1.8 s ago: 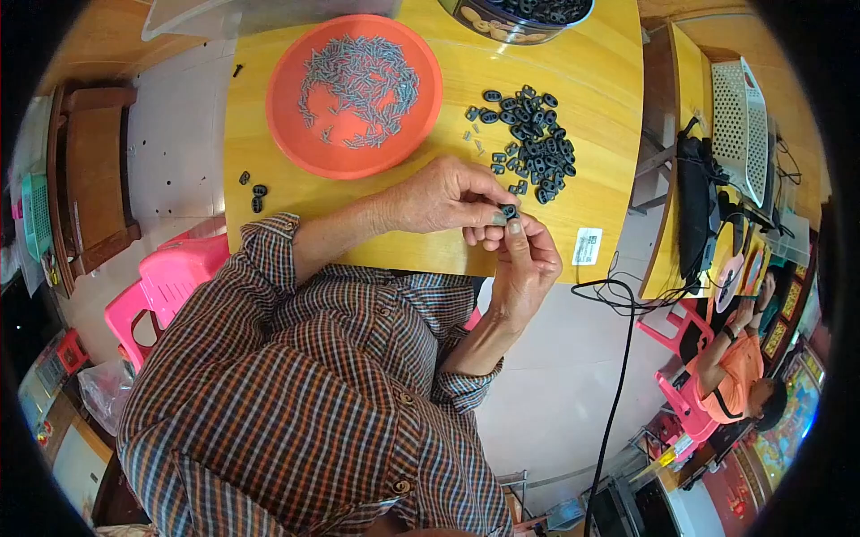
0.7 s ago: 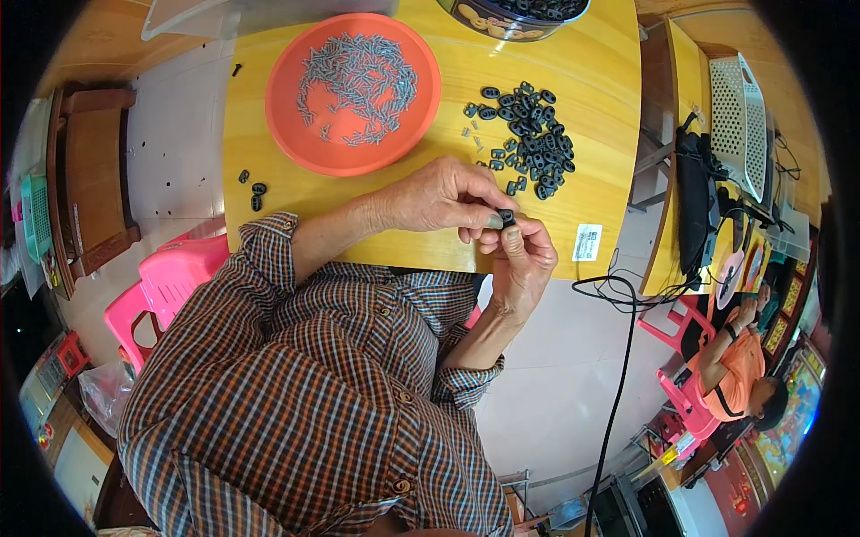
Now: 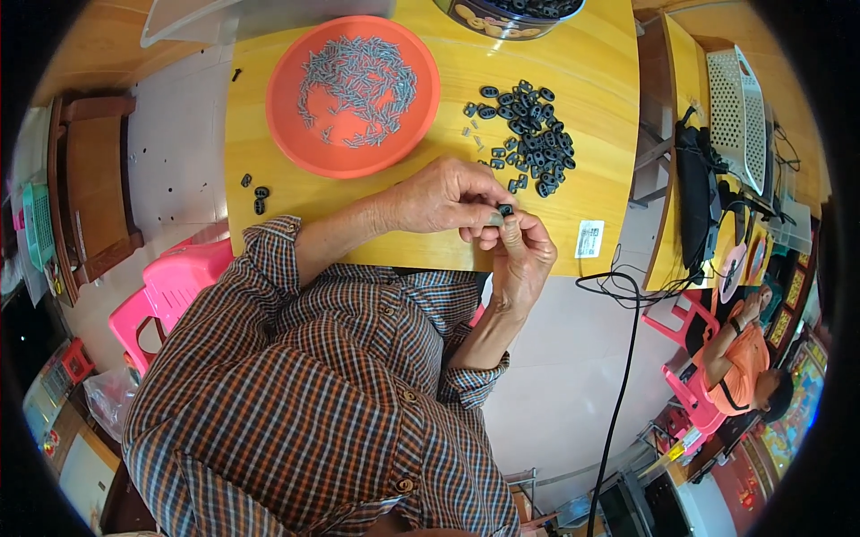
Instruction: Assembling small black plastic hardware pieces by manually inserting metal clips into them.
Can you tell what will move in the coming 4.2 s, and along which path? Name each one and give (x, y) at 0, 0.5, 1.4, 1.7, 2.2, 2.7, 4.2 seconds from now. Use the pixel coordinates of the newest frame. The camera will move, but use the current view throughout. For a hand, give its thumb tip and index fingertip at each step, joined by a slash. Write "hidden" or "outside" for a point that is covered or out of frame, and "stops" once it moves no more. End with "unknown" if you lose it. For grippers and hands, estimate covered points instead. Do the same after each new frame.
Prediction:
black oval plastic buckle: (505, 209) (503, 220) (498, 222) (483, 214) (440, 216) (413, 214) hidden
left hand: (491, 218)/(513, 212) (490, 226)/(514, 215) (483, 220)/(504, 218) (473, 213)/(489, 208) (418, 163)/(434, 157) (397, 224)/(412, 178) (429, 194)/(443, 175)
right hand: (509, 218)/(504, 221) (513, 229)/(509, 224) (506, 228)/(500, 237) (492, 222)/(485, 227) (446, 220)/(443, 226) (421, 218)/(425, 220) (486, 186)/(491, 184)

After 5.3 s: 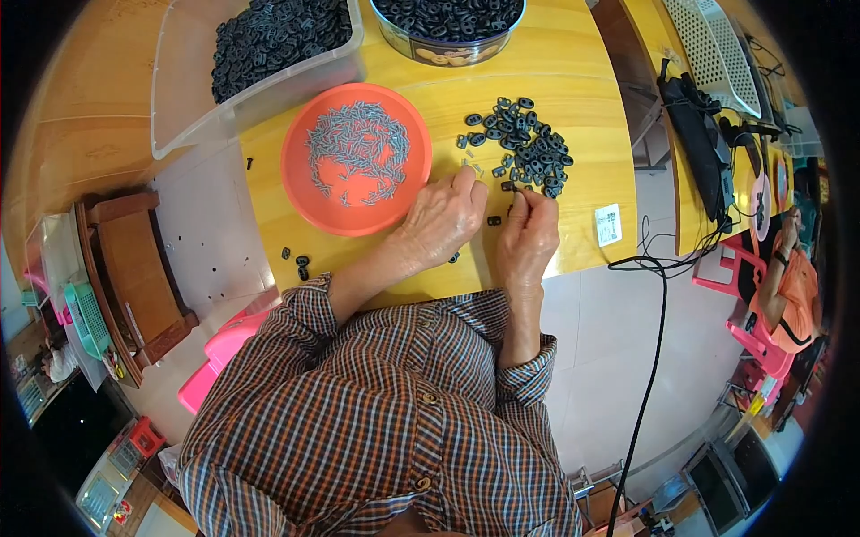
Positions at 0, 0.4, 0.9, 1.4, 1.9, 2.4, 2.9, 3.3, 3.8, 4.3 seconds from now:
small black plastic insert: (519, 189) (526, 207) (515, 211) stops
left hand: (471, 203)/(471, 197) (485, 196)/(486, 189) (497, 205)/(503, 195) (495, 207)/(502, 197) (493, 208)/(500, 199) (497, 208)/(504, 199) (499, 208)/(506, 199) (499, 210)/(505, 202) (498, 204)/(505, 198) (501, 203)/(502, 204)
right hand: (517, 199)/(523, 194) (533, 211)/(522, 209) (523, 219)/(513, 219) (516, 220)/(508, 219) (513, 221)/(508, 223) (519, 223)/(511, 224) (519, 223)/(511, 223) (516, 224)/(512, 226) (513, 219)/(508, 223) (518, 218)/(508, 218)

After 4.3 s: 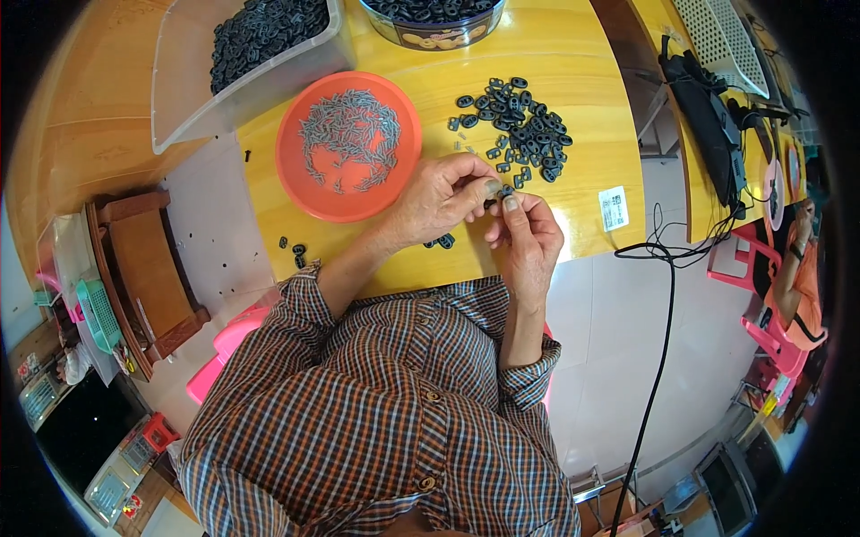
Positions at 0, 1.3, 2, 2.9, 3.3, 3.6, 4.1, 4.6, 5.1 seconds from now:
black oval plastic shell: (469, 121) (469, 121) (469, 121) (469, 121) (469, 121) (469, 121) (480, 135) (491, 151) (503, 167)
left hand: (494, 184)/(496, 185) (497, 191)/(501, 193) (468, 199)/(468, 192) (482, 194)/(488, 197) (475, 173)/(477, 164) (481, 164)/(484, 154) (465, 134)/(461, 124) (471, 139)/(469, 130) (492, 167)/(510, 155)
right hand: (513, 199)/(504, 201) (516, 200)/(510, 208) (504, 204)/(502, 203) (500, 206)/(502, 193) (516, 198)/(513, 195) (518, 199)/(516, 196) (520, 198)/(519, 197) (521, 198)/(520, 195) (529, 199)/(522, 201)

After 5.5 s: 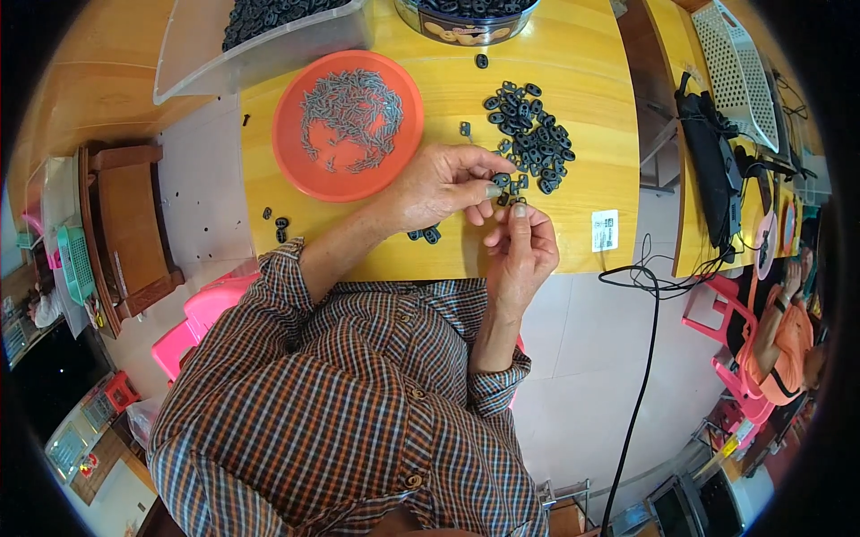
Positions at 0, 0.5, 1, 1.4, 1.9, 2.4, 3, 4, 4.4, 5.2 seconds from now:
small black plastic insert: (519, 201) (521, 195) (529, 199) (508, 189) (514, 201) (511, 200) hidden (506, 207) (498, 214) (491, 220)
black oval plastic shell: (501, 181) (505, 191) (492, 178) (481, 178) (487, 177) (491, 186) (496, 193) (493, 204) (488, 214) (486, 219)
left hand: (493, 188)/(511, 168) (497, 203)/(504, 179) (488, 190)/(497, 175) (477, 167)/(489, 166) (480, 188)/(498, 164) (481, 194)/(502, 171) (485, 202)/(504, 182) (484, 214)/(501, 197) (477, 221)/(498, 204) (474, 226)/(495, 213)
right hand: (523, 209)/(514, 210) (523, 203)/(520, 201) (530, 206)/(530, 208) (509, 197)/(511, 198) (522, 204)/(512, 207) (515, 203)/(505, 209) unknown

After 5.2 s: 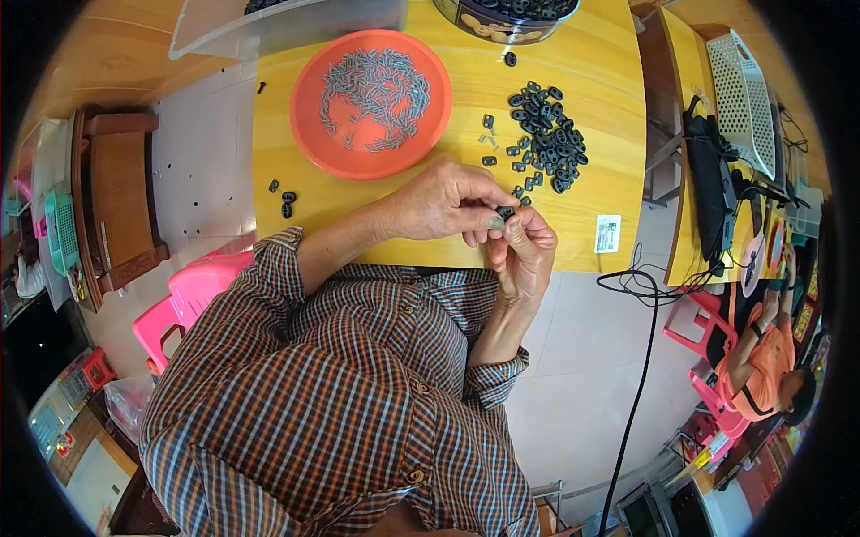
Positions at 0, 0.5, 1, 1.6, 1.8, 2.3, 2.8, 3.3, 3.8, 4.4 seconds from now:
black oval plastic shell: (505, 212) (479, 200) (440, 207) hidden hidden hidden hidden hidden hidden hidden
left hand: (492, 218)/(513, 208) (469, 213)/(484, 197) (434, 217)/(442, 196) (433, 213)/(443, 190) (438, 211)/(448, 189) (456, 202)/(462, 181) (459, 195)/(466, 176) (457, 195)/(466, 189) (458, 199)/(463, 195) (461, 204)/(459, 201)
right hand: (516, 218)/(508, 226) (521, 219)/(510, 224) (486, 227)/(488, 225) (493, 203)/(497, 201) (501, 190)/(505, 190) (504, 157)/(510, 161) (513, 166)/(517, 170) (483, 191)/(476, 207) (485, 196)/(471, 213) (525, 206)/(527, 210)

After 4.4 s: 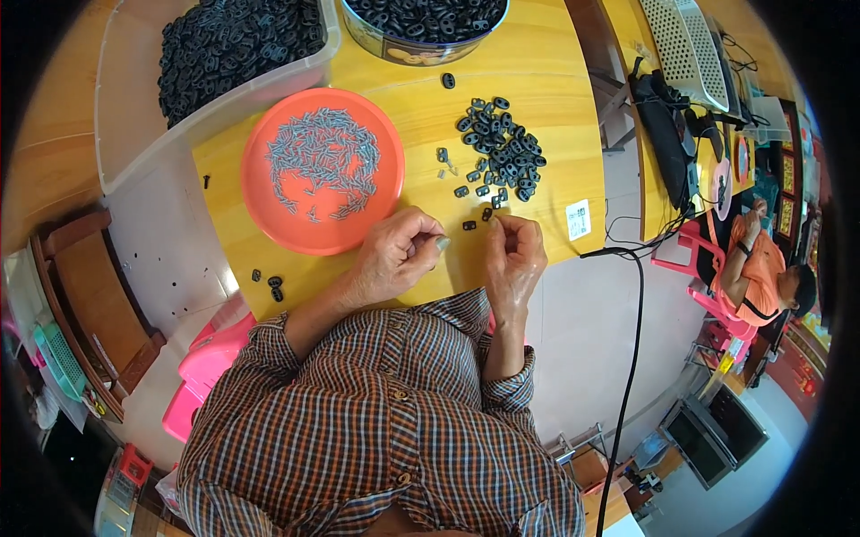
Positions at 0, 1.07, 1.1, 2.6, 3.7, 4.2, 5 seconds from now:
left hand: (436, 241)/(434, 239) (453, 217)/(452, 218) (453, 218)/(453, 218) (456, 213)/(459, 219) (454, 216)/(463, 219) (456, 219)/(462, 224) (459, 225)/(459, 230)
right hand: (496, 222)/(499, 225) (490, 218)/(483, 217) (487, 219)/(481, 218) (470, 231)/(468, 217) (484, 233)/(472, 232) (478, 234)/(468, 234) (475, 236)/(474, 244)

